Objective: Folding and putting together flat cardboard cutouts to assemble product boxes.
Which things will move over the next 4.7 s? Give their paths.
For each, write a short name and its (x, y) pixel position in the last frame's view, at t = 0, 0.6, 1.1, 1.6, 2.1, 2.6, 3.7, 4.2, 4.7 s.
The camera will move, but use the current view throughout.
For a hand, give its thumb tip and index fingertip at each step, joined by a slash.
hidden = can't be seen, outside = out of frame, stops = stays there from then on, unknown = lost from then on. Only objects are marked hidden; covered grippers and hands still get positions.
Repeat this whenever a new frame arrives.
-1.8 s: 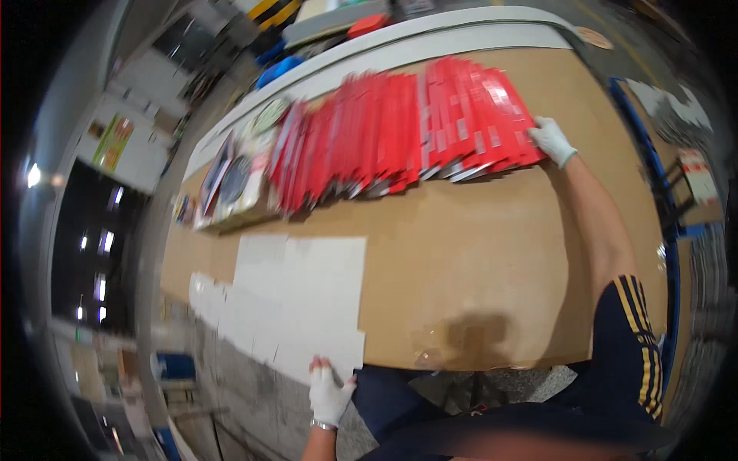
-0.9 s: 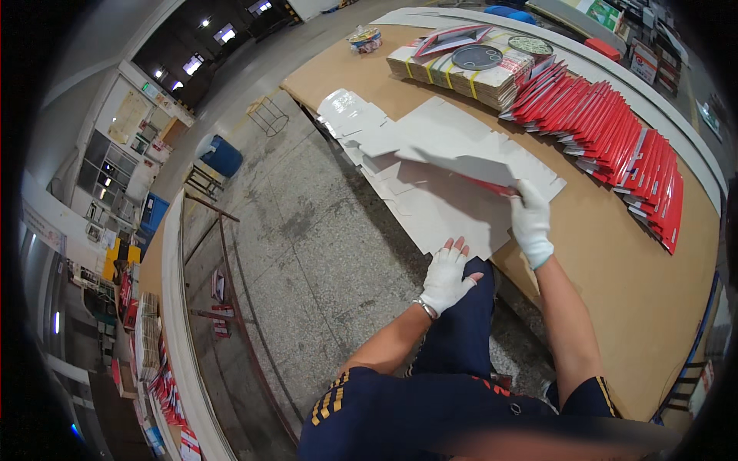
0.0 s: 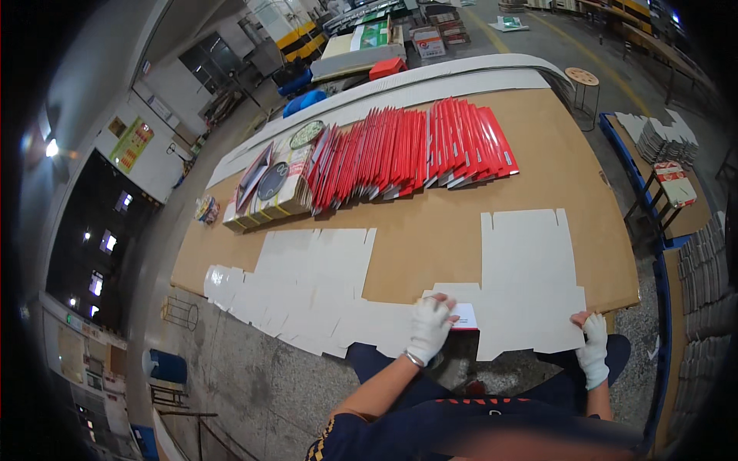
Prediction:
red and white cardboard box blank: (507, 296) (520, 280) (524, 256) (513, 270) (517, 272) (517, 273) (519, 267) (521, 265) (561, 253)
left hand: (453, 318)/(450, 303) (514, 334)/(517, 292) (519, 361)/(520, 321) (428, 331)/(434, 325) (455, 345)/(449, 300) (411, 307)/(370, 299) (466, 325)/(470, 295) (471, 300)/(463, 270) (453, 334)/(442, 303)
right hand: (574, 329)/(576, 321) (556, 330)/(574, 318) (543, 314)/(543, 295) (556, 308)/(552, 289) (508, 339)/(502, 310) (513, 335)/(506, 307) (514, 325)/(500, 309) (519, 333)/(502, 313) (592, 317)/(592, 306)

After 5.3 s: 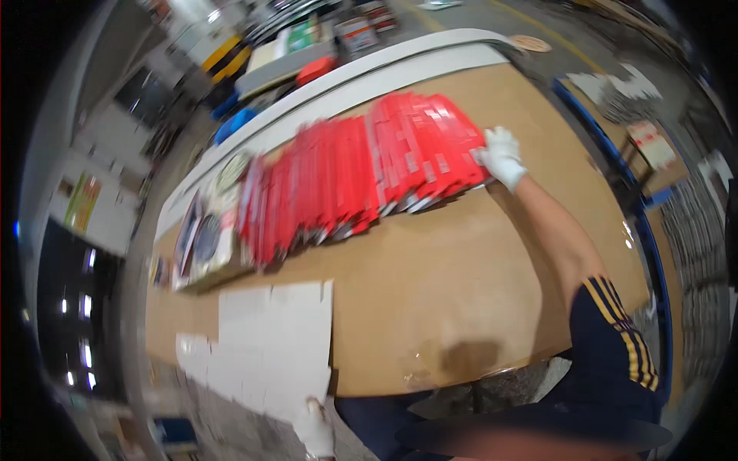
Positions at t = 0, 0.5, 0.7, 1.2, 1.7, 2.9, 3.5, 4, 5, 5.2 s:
red and white cardboard box blank: (461, 134) (485, 133) stops
red and white cardboard box blank: (274, 348) (333, 342) (428, 334) (513, 325) (513, 309) (529, 282) (518, 303) (520, 299) (517, 291) (552, 288)
left hand: (326, 410)/(312, 395) (336, 420)/(291, 410) (360, 395)/(351, 382) (453, 358)/(444, 341) (504, 355)/(503, 329) (444, 359)/(435, 345) (407, 375)/(342, 351) (438, 348)/(425, 327) (468, 312)/(442, 283) (482, 378)/(469, 341)
right hand: (481, 150)/(489, 134) (384, 372)/(370, 376) (517, 341)/(512, 344) (584, 360)/(588, 338) (574, 353)/(592, 334) (570, 334)/(561, 311) (513, 372)/(500, 351) (520, 354)/(499, 344) (512, 385)/(511, 370) (563, 369)/(563, 349)

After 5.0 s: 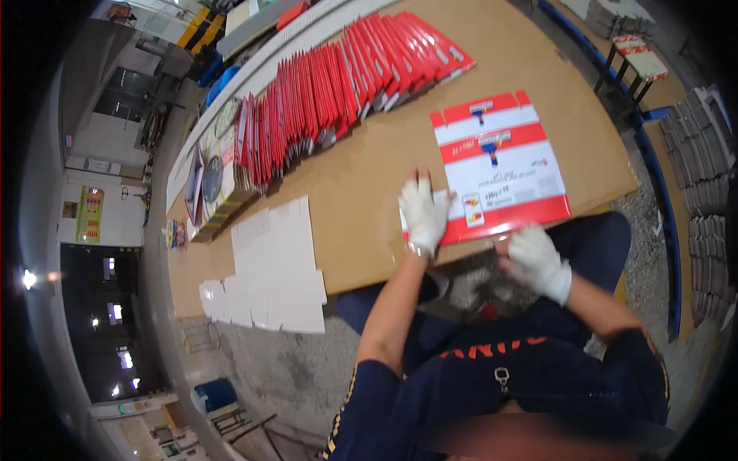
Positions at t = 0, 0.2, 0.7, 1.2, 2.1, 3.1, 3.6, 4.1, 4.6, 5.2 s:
red and white cardboard box blank: (498, 173) (528, 161) (471, 36) (437, 47) stops
red and white cardboard box blank: (274, 267) (274, 267) (274, 267) (295, 251) (273, 260) (513, 206) (529, 175) (515, 152) (495, 178) (489, 183)
left hand: (452, 195)/(423, 172) (476, 258)/(456, 221) (324, 321)/(302, 313) (338, 317)/(328, 308) (344, 299)/(334, 295) (465, 235)/(462, 223) (518, 234)/(516, 201) (530, 267)/(520, 232) (430, 263)/(435, 255) (433, 285)/(426, 236)
right hand: (509, 267)/(504, 250) (557, 246)/(554, 227) (491, 45)/(487, 43) (368, 274)/(351, 266) (342, 248)/(320, 252) (594, 237)/(591, 218) (570, 229)/(588, 211) (543, 218)/(541, 195) (564, 198)/(551, 178) (516, 248)/(499, 220)

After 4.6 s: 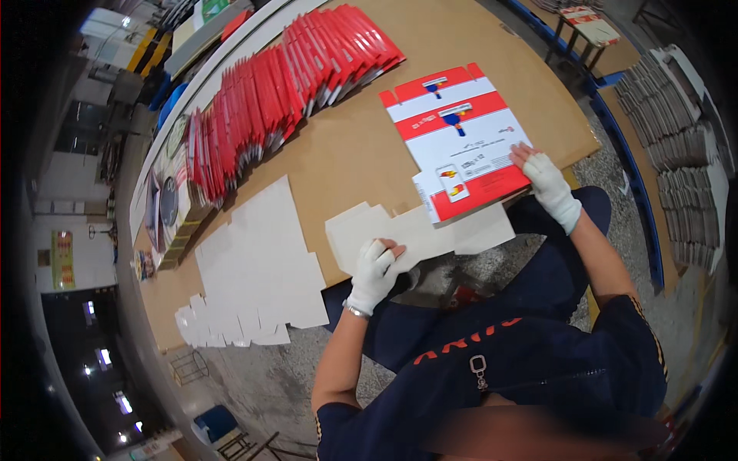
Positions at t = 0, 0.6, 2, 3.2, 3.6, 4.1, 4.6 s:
red and white cardboard box blank: (455, 159) (462, 157) (462, 153) (368, 26) (388, 26) stops
red and white cardboard box blank: (259, 265) (259, 265) (259, 265) (240, 274) (267, 284) (411, 177) (483, 185)
left hand: (397, 257)/(401, 248) (403, 279)/(389, 230) (432, 229)/(411, 191) (307, 321)/(298, 316) (353, 286)/(314, 284) (390, 272)/(346, 263) (425, 222)/(421, 216)
right hand: (530, 173)/(514, 154) (486, 230)/(464, 204) (487, 225)/(461, 210) (383, 60)/(376, 47) (292, 241)/(273, 251) (529, 143)/(518, 138) (567, 205)/(562, 188)

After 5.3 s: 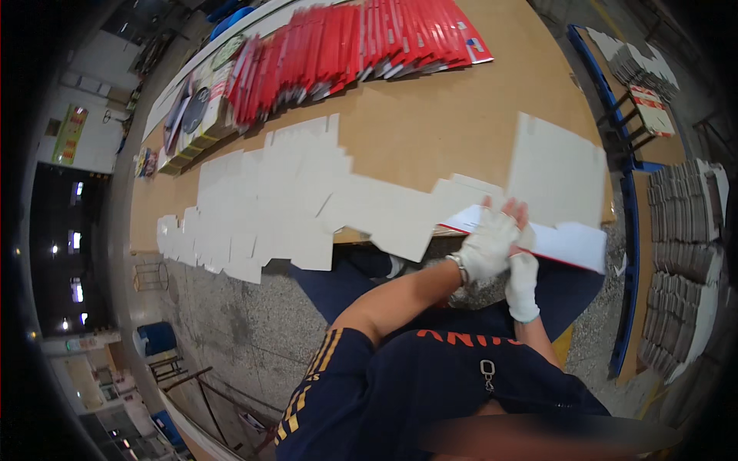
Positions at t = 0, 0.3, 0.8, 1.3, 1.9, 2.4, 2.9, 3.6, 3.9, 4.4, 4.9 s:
red and white cardboard box blank: (525, 207) (526, 201) (497, 158) (481, 170) (483, 167) (486, 163) (492, 161) (550, 102) (471, 30) (476, 34) (476, 34)
red and white cardboard box blank: (288, 196) (288, 196) (288, 196) (288, 196) (288, 196) (288, 196) (288, 196) (288, 196) (278, 198) (369, 192) (466, 200)
left hand: (513, 252)/(519, 209) (505, 272)/(509, 218) (398, 234)/(399, 221) (396, 253)/(397, 208) (390, 203)/(368, 186) (428, 226)/(425, 189) (435, 206)/(425, 168) (342, 274)/(314, 233) (314, 274)/(307, 249) (367, 268)/(344, 227) (410, 225)/(404, 210)
right hand: (520, 248)/(516, 241) (542, 225)/(545, 205) (548, 206)/(541, 181) (476, 243)/(465, 209) (479, 233)/(464, 207) (473, 226)/(456, 206) (478, 237)/(464, 220) (611, 126)/(608, 116) (496, 43)/(497, 40) (442, 219)/(432, 218) (536, 251)/(540, 230)

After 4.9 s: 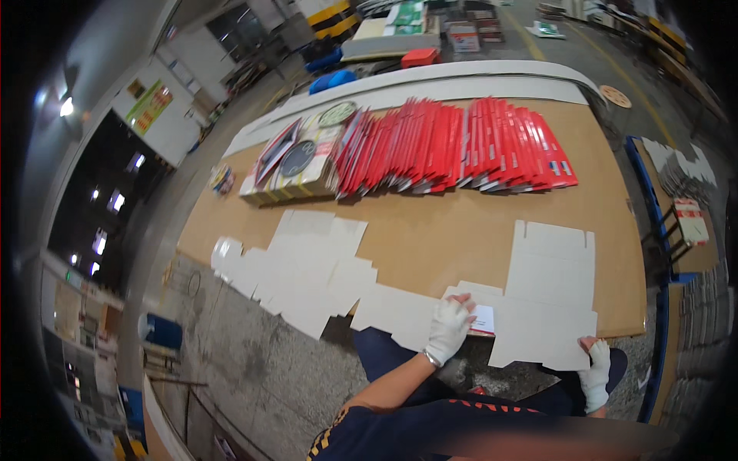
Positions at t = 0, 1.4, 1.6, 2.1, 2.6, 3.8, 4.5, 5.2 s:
red and white cardboard box blank: (528, 309) (545, 279) (566, 280) (542, 284) (545, 282) (560, 286) (599, 196) (546, 148)
left hand: (476, 323)/(474, 309) (452, 337)/(461, 326) (466, 316)/(466, 309) (423, 340)/(434, 298) (460, 297)/(447, 279) (499, 289)/(495, 261) (325, 337)/(310, 308) (307, 318)/(306, 311)
right hand: (578, 358)/(585, 340) (581, 325)/(579, 304) (583, 328)/(584, 304) (526, 351)/(526, 321) (536, 341)/(525, 319) (518, 350)/(523, 336) (630, 206)/(629, 197) (475, 228)/(470, 212)

